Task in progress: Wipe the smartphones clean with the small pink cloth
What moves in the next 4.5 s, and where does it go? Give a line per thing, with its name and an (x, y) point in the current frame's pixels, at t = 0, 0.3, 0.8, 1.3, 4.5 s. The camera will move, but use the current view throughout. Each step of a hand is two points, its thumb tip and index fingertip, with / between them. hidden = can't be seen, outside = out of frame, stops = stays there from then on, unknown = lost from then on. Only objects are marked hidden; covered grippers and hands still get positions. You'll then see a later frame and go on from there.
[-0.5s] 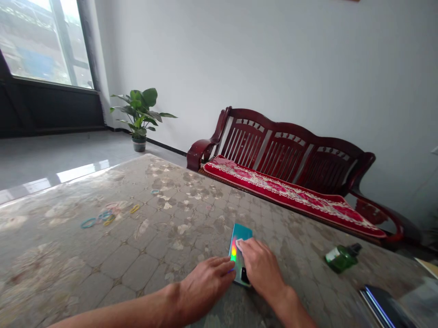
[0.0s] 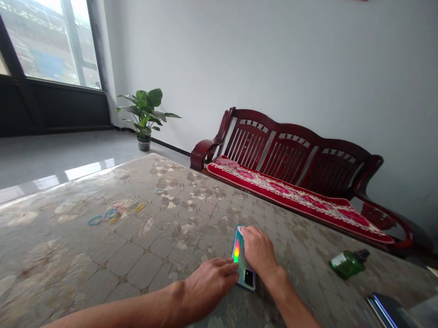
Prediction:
small pink cloth: (242, 230) (238, 242) (245, 249) (250, 247) (244, 248)
right hand: (247, 236)/(238, 231) (245, 248)/(234, 241) (254, 257)/(242, 247) (257, 255)/(247, 246) (252, 255)/(241, 252)

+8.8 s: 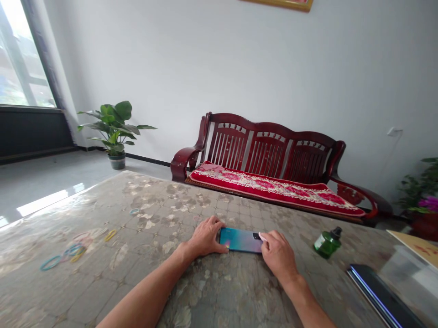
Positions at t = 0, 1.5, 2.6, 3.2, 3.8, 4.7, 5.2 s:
small pink cloth: (262, 237) (256, 235) (238, 236) (247, 236) (245, 233) (250, 221) (254, 222)
left hand: (226, 251)/(225, 229) (227, 250)/(227, 229) (231, 248)/(225, 231) (242, 254)/(241, 250) (243, 254)/(238, 255) (248, 266)/(239, 241) (239, 268)/(234, 242)
right hand: (268, 241)/(259, 236) (263, 240)/(253, 238) (243, 241)/(237, 244) (254, 241)/(245, 243) (251, 237)/(243, 239) (252, 222)/(249, 221) (254, 220)/(255, 222)

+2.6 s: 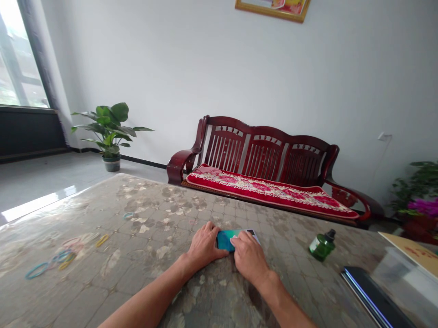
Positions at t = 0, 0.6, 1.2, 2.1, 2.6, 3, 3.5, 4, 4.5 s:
blue iridescent smartphone: (237, 241) (243, 243) (243, 245) (243, 244) (242, 246) (245, 247) (244, 246) (244, 245) (239, 247)
small pink cloth: (233, 240) (243, 240) (241, 237) (246, 224) (250, 225) (252, 225) (256, 225) (259, 227) (246, 233)
left hand: (226, 252)/(221, 235) (237, 259)/(237, 254) (239, 259)/(234, 259) (243, 271)/(234, 244) (234, 273)/(230, 246) (232, 274)/(233, 242) (234, 273)/(232, 243) (233, 252)/(237, 245) (233, 246)/(234, 245)
right hand: (239, 245)/(233, 248) (250, 244)/(241, 247) (246, 240)/(239, 243) (248, 225)/(245, 225) (250, 224)/(251, 225) unknown

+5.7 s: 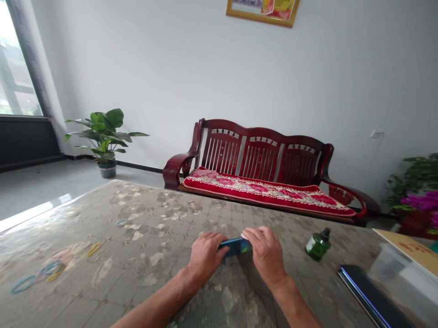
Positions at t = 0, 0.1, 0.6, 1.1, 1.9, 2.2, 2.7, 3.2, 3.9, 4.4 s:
blue iridescent smartphone: (235, 247) (235, 247) (235, 247) (236, 245) (238, 244) (242, 243) (248, 236) (247, 234) (243, 234) (238, 236)
small pink cloth: (244, 235) (244, 235) (243, 235) (251, 232) (255, 230) (259, 234) (257, 224) (258, 220) (258, 228) (254, 229)
left hand: (227, 247)/(228, 246) (227, 247)/(227, 245) (227, 247)/(228, 244) (225, 246)/(226, 243) (224, 245)/(223, 243) (232, 246)/(232, 243) (244, 236)/(243, 236) (242, 233)/(243, 233) (238, 231)/(236, 231) (235, 232)/(234, 221)
right hand: (253, 236)/(242, 232) (252, 237)/(242, 233) (250, 239)/(239, 233) (255, 237)/(246, 230) (261, 233)/(255, 228) (258, 234)/(253, 230) (262, 230)/(256, 222) (263, 227)/(259, 217) (257, 227)/(252, 220) (250, 230)/(247, 223)

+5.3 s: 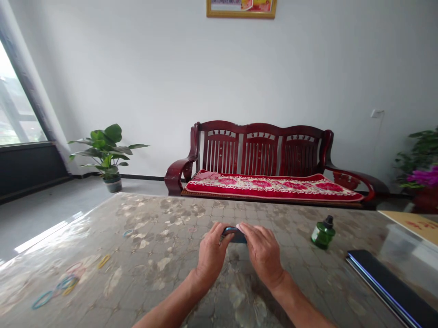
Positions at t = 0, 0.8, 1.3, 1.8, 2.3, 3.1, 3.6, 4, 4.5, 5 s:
blue iridescent smartphone: (235, 235) (233, 242) (231, 243) (231, 245) (231, 244) (231, 243) (230, 242) (236, 240) (239, 238) (237, 246)
small pink cloth: (239, 227) (245, 229) (237, 232) (230, 236) (230, 235) (229, 236) (229, 235) (252, 225) (258, 233) (250, 229)
left hand: (231, 235)/(233, 231) (221, 242)/(223, 241) (222, 243)/(225, 241) (222, 244)/(224, 241) (222, 242)/(224, 240) (223, 243)/(225, 240) (223, 242)/(225, 239) (222, 241)/(223, 239) (223, 239)/(227, 231) (228, 255)/(230, 238)
right hand: (246, 235)/(238, 224) (253, 236)/(243, 227) (243, 240)/(235, 231) (237, 244)/(229, 234) (237, 243)/(228, 233) (235, 244)/(227, 234) (237, 242)/(228, 232) (258, 230)/(250, 222) (259, 230)/(252, 227) (254, 230)/(248, 225)

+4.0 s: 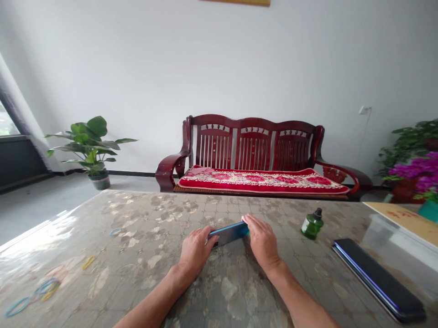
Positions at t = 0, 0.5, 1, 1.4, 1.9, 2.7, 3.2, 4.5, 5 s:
blue iridescent smartphone: (229, 234) (231, 232) (229, 240) (234, 246) (236, 251) (236, 250) (237, 256) (236, 251) (236, 251)
small pink cloth: (244, 220) (251, 226) (243, 223) (239, 225) (239, 227) (235, 232) (228, 238) (236, 243) (234, 242)
left hand: (214, 237)/(216, 234) (215, 234)/(220, 226) (221, 250)/(222, 233) (224, 271)/(230, 245) (231, 279)/(232, 256) (237, 274)/(233, 263) (242, 287)/(235, 272) (242, 280)/(236, 265) (238, 278)/(234, 266)
right hand: (250, 224)/(242, 217) (252, 224)/(245, 221) (247, 224)/(241, 219) (243, 227)/(237, 222) (243, 226)/(238, 223) (241, 237)/(230, 234) (238, 244)/(224, 239) (247, 245)/(231, 243) (243, 245)/(229, 246)

